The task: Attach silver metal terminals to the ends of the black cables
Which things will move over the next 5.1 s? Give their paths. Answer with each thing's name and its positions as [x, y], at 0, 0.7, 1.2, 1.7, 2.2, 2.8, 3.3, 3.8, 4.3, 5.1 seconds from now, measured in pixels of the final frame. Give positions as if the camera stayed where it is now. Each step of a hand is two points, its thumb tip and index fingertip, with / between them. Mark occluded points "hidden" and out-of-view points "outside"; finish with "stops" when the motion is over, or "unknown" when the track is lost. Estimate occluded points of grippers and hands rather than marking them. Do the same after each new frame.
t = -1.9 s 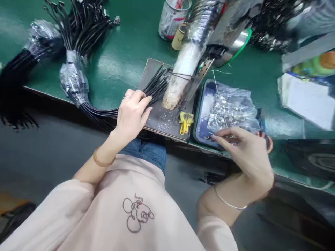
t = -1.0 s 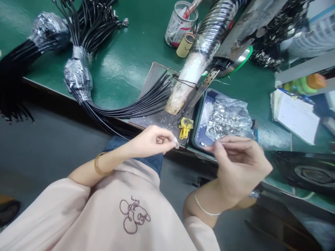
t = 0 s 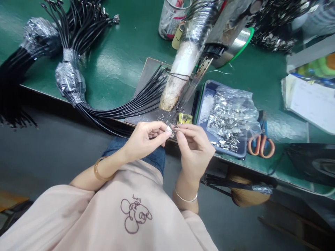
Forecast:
silver metal terminal: [174, 129] [175, 143] [167, 135] [170, 127] [172, 123] stops
left hand: [177, 135]/[169, 139] [174, 147]/[171, 150] [169, 138]/[162, 137] [170, 130]/[165, 135] [172, 126]/[171, 129] [169, 124]/[171, 129] [171, 124]/[173, 127] stops
right hand: [176, 132]/[173, 131] [176, 143]/[174, 146] [179, 140]/[176, 137] [172, 133]/[172, 136] [173, 129]/[172, 135] [173, 128]/[172, 135] [174, 127]/[173, 132] [173, 127]/[173, 133] [173, 128]/[174, 134] [173, 125]/[173, 127]

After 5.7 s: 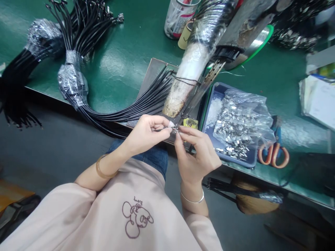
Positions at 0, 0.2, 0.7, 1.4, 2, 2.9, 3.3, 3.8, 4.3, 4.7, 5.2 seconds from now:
black cable: [111, 132] [111, 131] [112, 131] [109, 134] [102, 134] [112, 136] stops
silver metal terminal: [176, 128] [176, 127] [175, 129] [178, 142] [168, 128] [182, 136] [182, 137] [180, 140] [176, 132] stops
left hand: [175, 132]/[173, 135] [173, 130]/[173, 135] [170, 132]/[171, 135] [173, 148]/[177, 149] [154, 182]/[156, 178] [172, 141]/[167, 145] [169, 141]/[165, 147] [179, 143]/[168, 149] [175, 136]/[172, 138] [174, 131]/[172, 135] [174, 132]/[170, 137]
right hand: [177, 133]/[177, 137] [177, 131]/[177, 135] [175, 136]/[175, 141] [178, 143]/[177, 150] [169, 127]/[168, 131] [184, 136]/[178, 143] [185, 136]/[179, 144] [209, 146]/[206, 141] [178, 138]/[178, 143] [178, 133]/[178, 137] [178, 137]/[178, 142]

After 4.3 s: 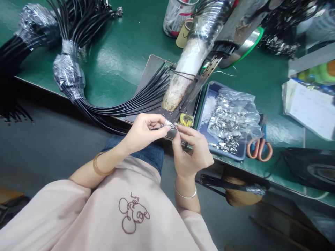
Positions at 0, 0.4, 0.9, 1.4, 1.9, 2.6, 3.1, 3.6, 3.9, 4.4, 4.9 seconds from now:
black cable: hidden hidden hidden hidden [105, 113] [102, 126] [103, 128] [106, 130] [106, 128] stops
silver metal terminal: [174, 126] [174, 123] [174, 125] [163, 156] hidden hidden hidden hidden hidden hidden hidden
silver metal terminal: hidden hidden hidden hidden hidden hidden [204, 153] [174, 134] [174, 129] [173, 132] [173, 135]
thin solder wire: hidden hidden hidden [232, 135] [226, 95] [213, 101] hidden hidden hidden hidden hidden
left hand: [173, 130]/[169, 132] [172, 125]/[170, 129] [172, 126]/[168, 131] [159, 157]/[156, 159] [151, 108]/[152, 110] [165, 177]/[166, 182] [168, 132]/[165, 130] [170, 139]/[171, 140] [173, 134]/[170, 137] [172, 134]/[170, 137] [172, 136]/[167, 148]
right hand: [176, 132]/[176, 136] [176, 127]/[176, 130] [175, 131]/[175, 136] [247, 151]/[235, 136] [213, 134]/[225, 146] [199, 138]/[214, 144] [208, 140]/[217, 149] [175, 138]/[175, 139] [179, 133]/[177, 133] [174, 134]/[173, 134] [174, 135]/[174, 139]

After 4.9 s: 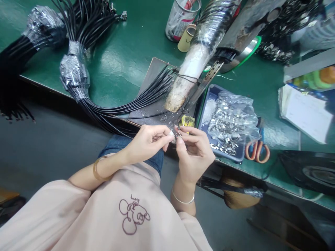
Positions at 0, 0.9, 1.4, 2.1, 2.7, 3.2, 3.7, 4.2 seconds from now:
silver metal terminal: [175, 135] [175, 126] [176, 123] [177, 123] [176, 123] [176, 123] [177, 122] [179, 130]
left hand: [174, 136]/[169, 147] [179, 129]/[170, 133] [175, 126]/[174, 131] [175, 125]/[174, 130] [175, 125]/[174, 130] [176, 124]/[172, 129] [176, 123]/[173, 127] [175, 133]/[172, 138]
right hand: [177, 135]/[176, 139] [177, 133]/[178, 135] [178, 131]/[179, 133] [179, 130]/[179, 133] [177, 130]/[178, 135] [178, 127]/[178, 130] [178, 130]/[178, 133] [188, 136]/[186, 137]

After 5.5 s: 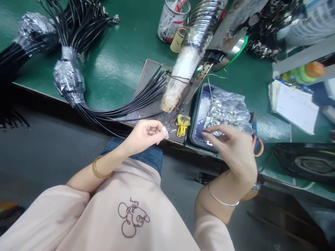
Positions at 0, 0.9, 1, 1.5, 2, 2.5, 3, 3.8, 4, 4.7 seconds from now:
silver metal terminal: [204, 132] [175, 130] [175, 130] [176, 132] [175, 132] [175, 132] [172, 134] [171, 134] [171, 134] [174, 132]
thin solder wire: [211, 96] [189, 112] [189, 112] [190, 111] [190, 112] stops
left hand: [170, 136]/[163, 138] [167, 134]/[163, 139] [166, 134]/[163, 141] [166, 135]/[162, 141] [165, 135]/[163, 142] stops
right hand: [202, 130]/[206, 134] [175, 132]/[171, 136] [174, 133]/[170, 137] [179, 133]/[173, 140] unknown

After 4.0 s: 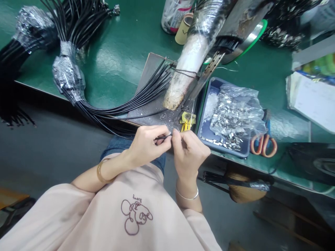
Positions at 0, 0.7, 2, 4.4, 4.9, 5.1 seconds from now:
black cable: hidden hidden hidden [105, 117] [97, 125] [97, 126]
silver metal terminal: [174, 132] [178, 131] [177, 121] hidden hidden hidden
thin solder wire: [193, 112] [194, 112] [191, 109] [223, 87] [220, 89] [218, 90]
left hand: [168, 136]/[163, 144] [169, 136]/[164, 143] [177, 123]/[173, 125] [157, 119]/[156, 121] [164, 168]/[163, 172] [175, 148]/[174, 150]
right hand: [173, 131]/[173, 145] [176, 132]/[172, 141] [179, 127]/[179, 130] [208, 126]/[219, 137] unknown

